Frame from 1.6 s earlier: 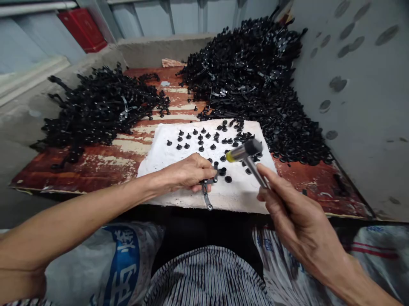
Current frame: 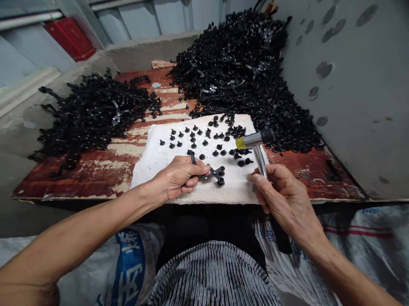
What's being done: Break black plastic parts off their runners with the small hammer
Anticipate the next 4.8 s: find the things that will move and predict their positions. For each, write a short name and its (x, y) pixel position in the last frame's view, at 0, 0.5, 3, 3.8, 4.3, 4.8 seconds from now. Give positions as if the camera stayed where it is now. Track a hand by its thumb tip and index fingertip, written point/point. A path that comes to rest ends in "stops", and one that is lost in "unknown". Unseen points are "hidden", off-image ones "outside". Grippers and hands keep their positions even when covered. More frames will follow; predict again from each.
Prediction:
small hammer with yellow tip: (262, 167) (262, 167) (247, 173) (249, 179) (244, 176) (244, 176)
black plastic four-armed frame: (208, 172) (208, 172) (213, 173) (188, 166) (189, 175) (192, 172)
left hand: (212, 170)/(205, 169) (209, 170)/(206, 169) (216, 170)/(209, 167) (188, 160)/(182, 162) (198, 162)/(186, 167) (198, 160)/(190, 169)
right hand: (254, 175)/(254, 176) (253, 174)/(254, 177) (271, 202)/(254, 170) (256, 193)/(247, 171) (251, 190)/(240, 168) (250, 190)/(241, 167)

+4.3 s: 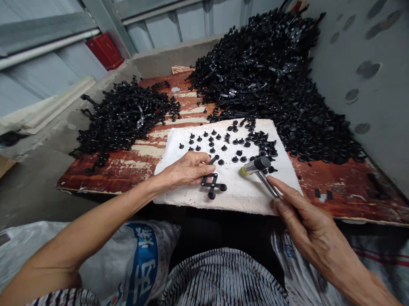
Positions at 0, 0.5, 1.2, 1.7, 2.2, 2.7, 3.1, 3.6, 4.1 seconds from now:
small hammer with yellow tip: (269, 185) (269, 185) (268, 185) (261, 173) (241, 155) (247, 156) (252, 157) (267, 167) (284, 172)
black plastic four-armed frame: (210, 179) (212, 177) (211, 176) (211, 175) (209, 176) (210, 176) (217, 185) (230, 177) (225, 172)
left hand: (219, 167)/(207, 172) (218, 164)/(210, 174) (218, 165)/(209, 174) (217, 166)/(208, 175) (217, 166)/(209, 174) (218, 167)/(209, 174) (226, 176)/(213, 184) (229, 173)/(216, 186) (233, 166)/(231, 172)
right hand: (277, 201)/(265, 176) (275, 201)/(265, 176) (275, 200)/(264, 175) (269, 190)/(255, 165) (259, 178)/(238, 149) unknown

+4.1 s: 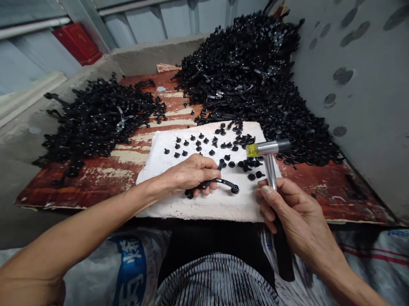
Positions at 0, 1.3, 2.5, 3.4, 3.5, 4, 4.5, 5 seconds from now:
small hammer with yellow tip: (272, 179) (272, 176) (259, 175) (254, 155) (239, 163) (300, 153) (297, 158) (299, 158)
black plastic four-armed frame: (212, 180) (214, 176) (211, 177) (211, 177) (212, 176) (195, 152) hidden hidden
left hand: (221, 174)/(219, 180) (222, 171)/(220, 176) (218, 171)/(215, 180) (219, 172)/(215, 180) (219, 171)/(215, 179) (202, 143)/(199, 149) (202, 102)/(204, 105) (216, 108)/(228, 108)
right hand: (261, 184)/(261, 190) (263, 182)/(257, 188) (264, 186)/(254, 165) (267, 180)/(247, 148) (264, 184)/(241, 154) (298, 159)/(295, 137) (295, 161)/(293, 152) (300, 161)/(296, 152)

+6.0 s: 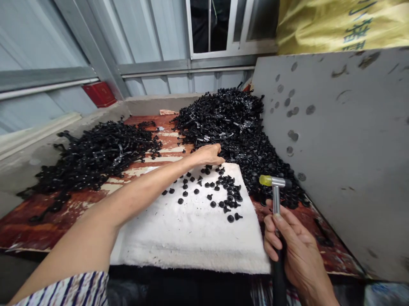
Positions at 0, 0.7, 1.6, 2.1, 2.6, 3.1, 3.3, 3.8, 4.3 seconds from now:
small hammer with yellow tip: (276, 207) (280, 208) (276, 217) (238, 225) (249, 221) (253, 222) (254, 222) (253, 222) (247, 219)
black plastic four-armed frame: hidden hidden (239, 214) (207, 243) (203, 216) (201, 204) stops
left hand: (223, 162)/(221, 155) (213, 154)/(217, 151) (239, 214)/(239, 205) (220, 237)/(212, 230) (208, 209)/(200, 201) (204, 199)/(200, 203) (204, 198)/(201, 202) (205, 199)/(201, 202) (205, 198)/(198, 199)
right hand: (271, 212)/(267, 206) (274, 213)/(270, 206) (261, 223)/(263, 222) (222, 231)/(229, 236) (234, 225)/(237, 229) (240, 227)/(242, 231) (241, 228)/(243, 230) (240, 227)/(243, 231) (242, 229)/(237, 222)

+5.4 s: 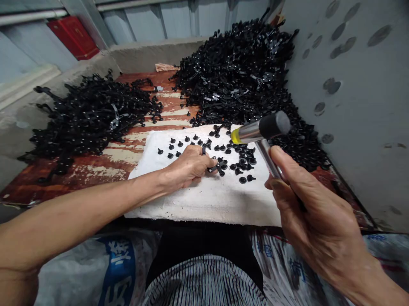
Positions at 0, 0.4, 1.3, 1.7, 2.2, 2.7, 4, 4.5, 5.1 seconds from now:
small hammer with yellow tip: (271, 164) (240, 167) (241, 169) (230, 161) (215, 162) (274, 168) (257, 170) (243, 158) (233, 162)
black plastic four-armed frame: (213, 165) (214, 167) (187, 168) (199, 174) (199, 194) (206, 177) stops
left hand: (219, 163)/(211, 160) (221, 164)/(213, 163) (193, 163)/(188, 164) (200, 174)/(196, 176) (204, 189)/(196, 201) (209, 168)/(204, 179) stops
right hand: (271, 188)/(267, 149) (262, 191)/(242, 161) (241, 182)/(230, 166) (212, 170)/(222, 175) (205, 172)/(205, 177) (264, 174)/(263, 172) (256, 182)/(247, 169) (252, 183)/(238, 153) (246, 187)/(231, 159)

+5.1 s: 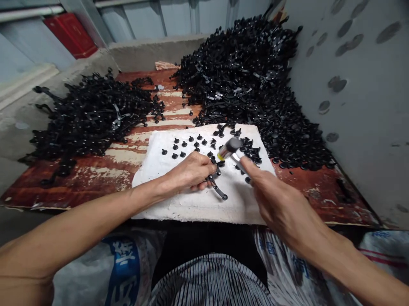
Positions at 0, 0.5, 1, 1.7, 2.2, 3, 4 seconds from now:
small hammer with yellow tip: (241, 162) (248, 165) (231, 172) (233, 172) (231, 172) (204, 164) hidden
black plastic four-armed frame: (213, 176) (212, 174) (184, 179) (184, 174) (183, 175) (184, 176) (147, 158)
left hand: (217, 168)/(214, 178) (206, 171)/(204, 176) (188, 177)/(184, 188) (186, 169)/(179, 182) (186, 170)/(176, 181) (187, 170)/(175, 180) (156, 158)/(159, 156)
right hand: (255, 187)/(239, 159) (232, 180)/(237, 187) (219, 183)/(219, 186) (222, 181)/(224, 186) (222, 182)/(221, 185) (224, 182)/(202, 156) unknown

